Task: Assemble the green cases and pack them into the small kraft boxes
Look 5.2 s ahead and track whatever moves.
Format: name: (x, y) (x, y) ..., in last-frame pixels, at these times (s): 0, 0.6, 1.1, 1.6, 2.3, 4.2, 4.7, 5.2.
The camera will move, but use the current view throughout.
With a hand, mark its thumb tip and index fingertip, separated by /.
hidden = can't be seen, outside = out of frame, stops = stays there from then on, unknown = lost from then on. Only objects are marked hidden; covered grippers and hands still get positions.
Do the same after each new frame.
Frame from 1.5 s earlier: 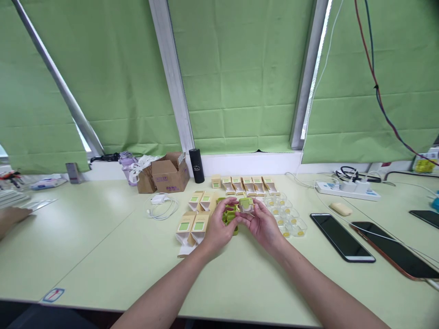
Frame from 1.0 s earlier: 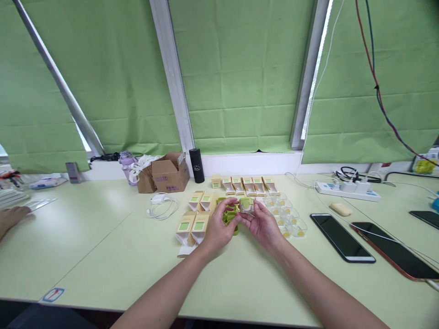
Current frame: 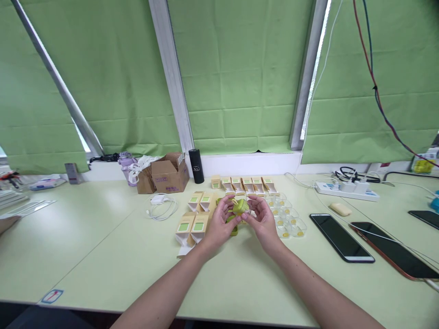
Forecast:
green case with clear base: (241, 207) (240, 211) (251, 233) (252, 235) stops
small kraft box with green label: (227, 184) (227, 184) (227, 184) (227, 184) (227, 184) hidden (246, 187) (253, 193)
left hand: (243, 215)/(235, 197) (243, 220)/(240, 204) (254, 245)/(255, 227) (254, 246)/(256, 230) (254, 248)/(254, 226) unknown
right hand: (241, 213)/(250, 199) (263, 194)/(265, 187) (263, 200)/(263, 194) (262, 202)/(261, 196) (263, 202)/(260, 197) (262, 202)/(259, 197) (251, 204)/(252, 196) (254, 202)/(256, 190)

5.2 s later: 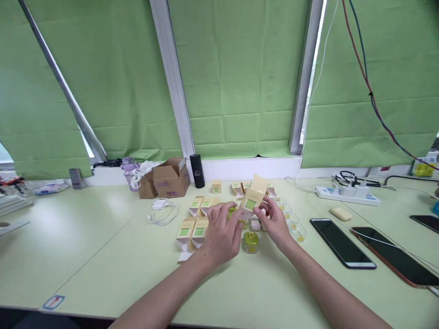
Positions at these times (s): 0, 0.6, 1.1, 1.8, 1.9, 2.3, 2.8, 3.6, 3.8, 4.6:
small kraft box with green label: (253, 198) (248, 213) (244, 218) (243, 222) (241, 218) (230, 204) (234, 203) (244, 207) stops
left hand: (239, 223)/(245, 208) (235, 217)/(238, 201) (230, 217)/(237, 210) (246, 232)/(237, 209) (243, 228)/(236, 208) (235, 217)/(228, 202) (230, 209)/(226, 196) unknown
right hand: (254, 206)/(256, 195) (254, 221)/(249, 202) (258, 215)/(256, 199) (259, 214)/(257, 202) (259, 214)/(257, 203) (259, 215)/(256, 203) (256, 218)/(253, 204) (254, 215)/(251, 204) (254, 215)/(252, 204) (251, 217)/(247, 205)

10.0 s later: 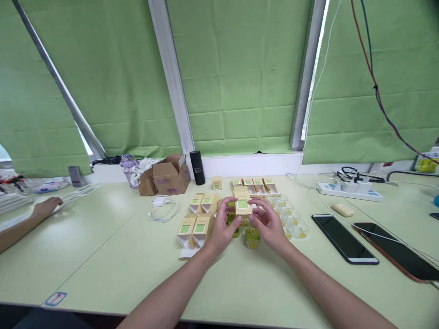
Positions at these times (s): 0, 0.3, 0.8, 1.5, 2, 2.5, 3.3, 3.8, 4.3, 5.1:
green case with clear base: (252, 238) (252, 238) (252, 238) (252, 238) (252, 238) (252, 238) (253, 234) (267, 200) stops
small kraft box with green label: (242, 201) (242, 201) (242, 201) (243, 201) (244, 199) (236, 200) (239, 211) (247, 220) (253, 231) (253, 229)
left hand: (244, 215)/(237, 201) (243, 214)/(237, 202) (243, 213)/(237, 203) (240, 213)/(238, 202) (240, 213)/(237, 198) (238, 208)/(233, 202) (235, 215)/(231, 199) (242, 227)/(238, 211) (246, 237)/(246, 218) (244, 226)/(247, 222)
right hand: (249, 215)/(248, 204) (249, 213)/(248, 205) (250, 213)/(248, 206) (251, 212)/(248, 205) (248, 221)/(242, 209) (250, 225)/(242, 209) (257, 241)/(252, 232) (265, 205)/(266, 191) (264, 201)/(270, 189) (263, 200)/(270, 188)

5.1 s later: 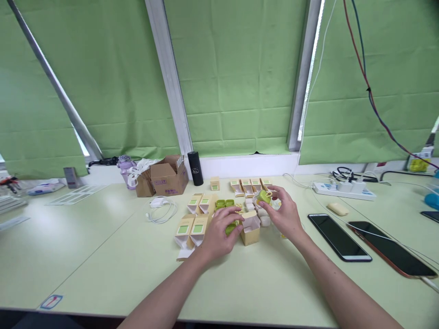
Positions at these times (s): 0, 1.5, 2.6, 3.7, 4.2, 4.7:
green case with clear base: (263, 198) (251, 206) (251, 216) (247, 224) (247, 228) (248, 229)
left hand: (242, 226)/(245, 223) (232, 225)/(240, 208) stops
right hand: (260, 200)/(267, 189) (253, 208)/(254, 192) (252, 219)/(250, 207) (252, 229)/(248, 227) (253, 222)/(251, 230) (259, 211)/(257, 212)

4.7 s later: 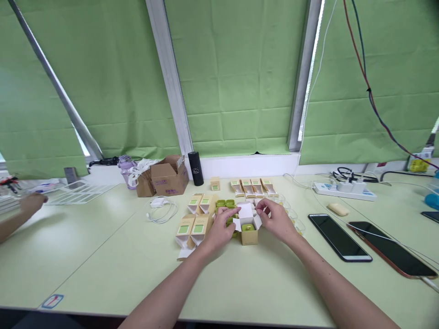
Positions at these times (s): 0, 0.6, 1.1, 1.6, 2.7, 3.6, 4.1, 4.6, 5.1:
left hand: (233, 225)/(240, 208) (231, 220)/(240, 209) (238, 219)/(240, 209) (242, 221)/(240, 210) (241, 222)/(239, 210) (241, 222)/(241, 218) (239, 223)/(241, 220) (237, 222)/(239, 222) (240, 228)/(241, 228)
right hand: (259, 211)/(258, 212) (258, 215)/(257, 212) (260, 216)/(256, 209) (258, 218)/(255, 208) (253, 219)/(252, 204) (256, 221)/(251, 206) (256, 215)/(253, 216) (254, 225)/(254, 226) (255, 228)/(255, 228)

